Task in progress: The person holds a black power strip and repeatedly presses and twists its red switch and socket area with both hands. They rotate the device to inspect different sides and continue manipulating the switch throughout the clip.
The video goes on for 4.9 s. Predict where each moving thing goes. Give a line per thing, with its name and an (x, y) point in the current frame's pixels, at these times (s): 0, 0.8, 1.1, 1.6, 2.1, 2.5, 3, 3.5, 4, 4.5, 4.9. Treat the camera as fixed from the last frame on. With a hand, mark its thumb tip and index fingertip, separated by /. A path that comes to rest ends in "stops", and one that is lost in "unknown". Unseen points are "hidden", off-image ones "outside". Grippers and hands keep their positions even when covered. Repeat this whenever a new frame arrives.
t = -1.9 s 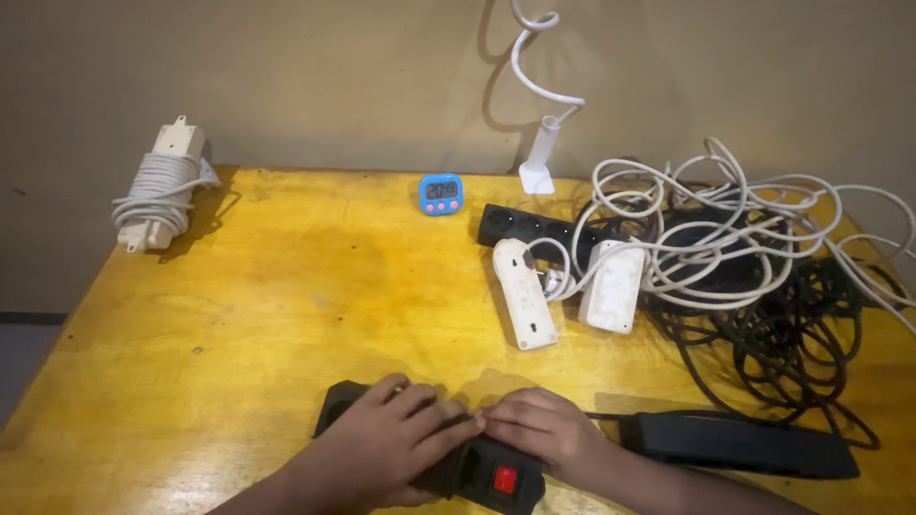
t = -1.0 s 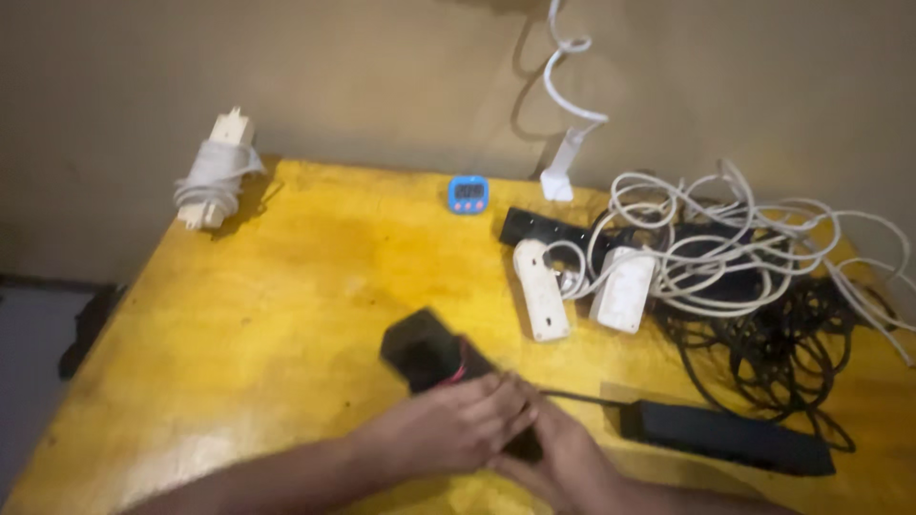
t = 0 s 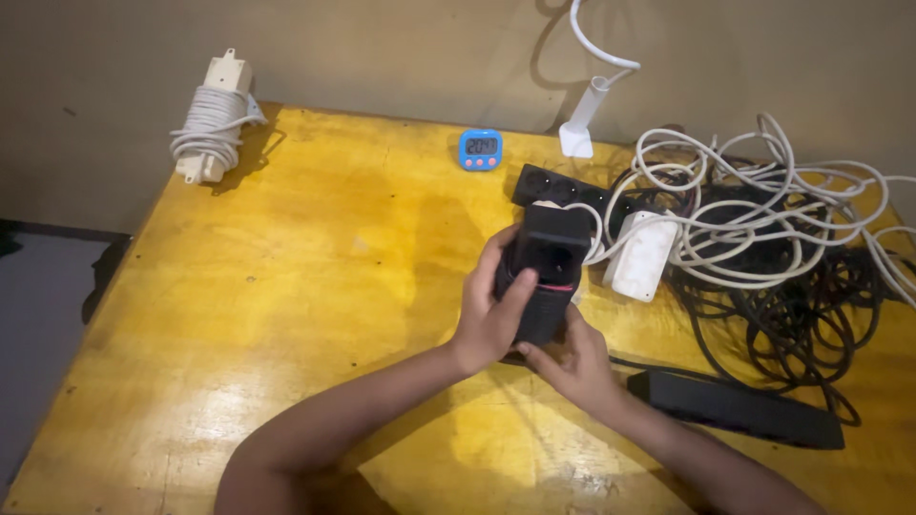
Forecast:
black power strip with red switch and wrapped cord: (545, 286) (554, 319) (553, 332) (553, 340) (539, 338) (546, 331) (542, 344) (544, 329) (526, 338) (544, 343) (538, 346)
left hand: (530, 277)/(523, 231) (523, 334)/(524, 277) (519, 352)/(524, 292) (519, 364)/(528, 305) (504, 368)/(505, 300) (514, 366)/(514, 296) (506, 382)/(508, 311) (512, 351)/(512, 300) (488, 357)/(497, 302) (497, 365)/(511, 311) (513, 395)/(510, 314)
right hand: (525, 349)/(543, 300) (559, 351)/(555, 295) (556, 372)/(549, 292) (553, 383)/(539, 303) (531, 380)/(534, 310) (525, 382)/(537, 319) (516, 393)/(511, 328) (530, 390)/(524, 315) (504, 378)/(515, 328) (516, 387)/(518, 328) (506, 396)/(508, 326)

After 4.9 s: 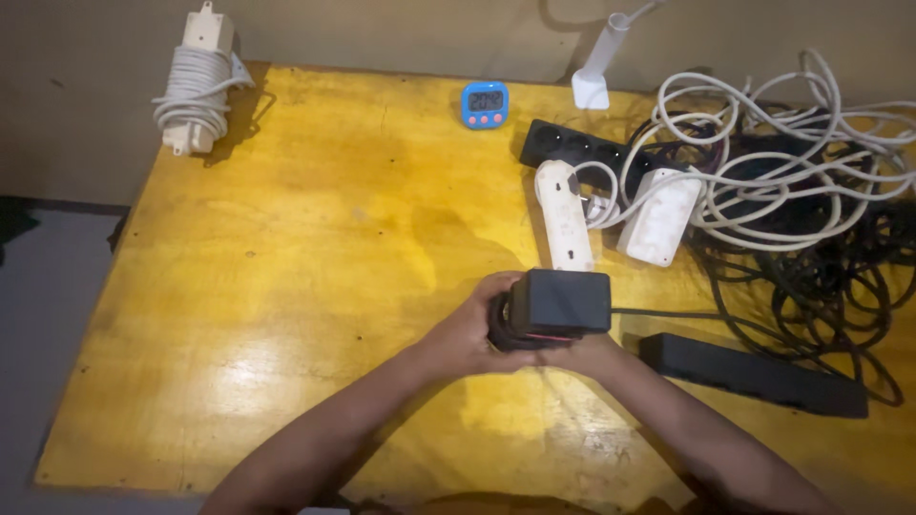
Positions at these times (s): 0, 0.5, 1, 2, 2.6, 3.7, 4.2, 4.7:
black power strip with red switch and wrapped cord: (550, 310) (551, 347) (552, 336) (548, 341) (556, 355) (545, 356) (557, 367) (546, 367)
left hand: (524, 360)/(521, 279) (526, 376)/(522, 300) (530, 374)/(521, 294) (528, 371)/(521, 294) (535, 375)/(529, 299) (523, 358)/(522, 302) (533, 367)/(530, 305) (525, 362)/(522, 301)
right hand: (518, 361)/(519, 291) (540, 355)/(533, 290) (530, 334)/(513, 312) (528, 334)/(520, 282) (523, 347)/(523, 299) (520, 333)/(512, 295) (532, 342)/(532, 291) (530, 331)/(525, 299)

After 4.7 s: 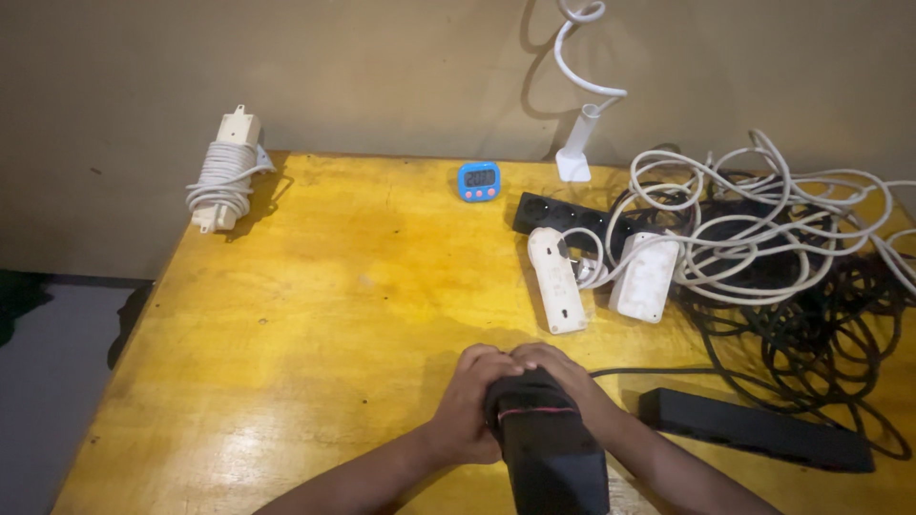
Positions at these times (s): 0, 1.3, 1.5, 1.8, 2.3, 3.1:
black power strip with red switch and wrapped cord: (544, 436) (512, 331) (523, 366) (523, 408) (519, 401) (461, 407)
left hand: (523, 432)/(516, 370) (535, 432)/(516, 370) outside/(538, 440) (549, 462)/(518, 328) (515, 459)/(489, 405) (429, 445)/(432, 365)
right hand: (527, 397)/(521, 365) (542, 413)/(551, 323) (584, 421)/(556, 333) (574, 442)/(532, 339) (528, 463)/(522, 322) (458, 449)/(467, 366)

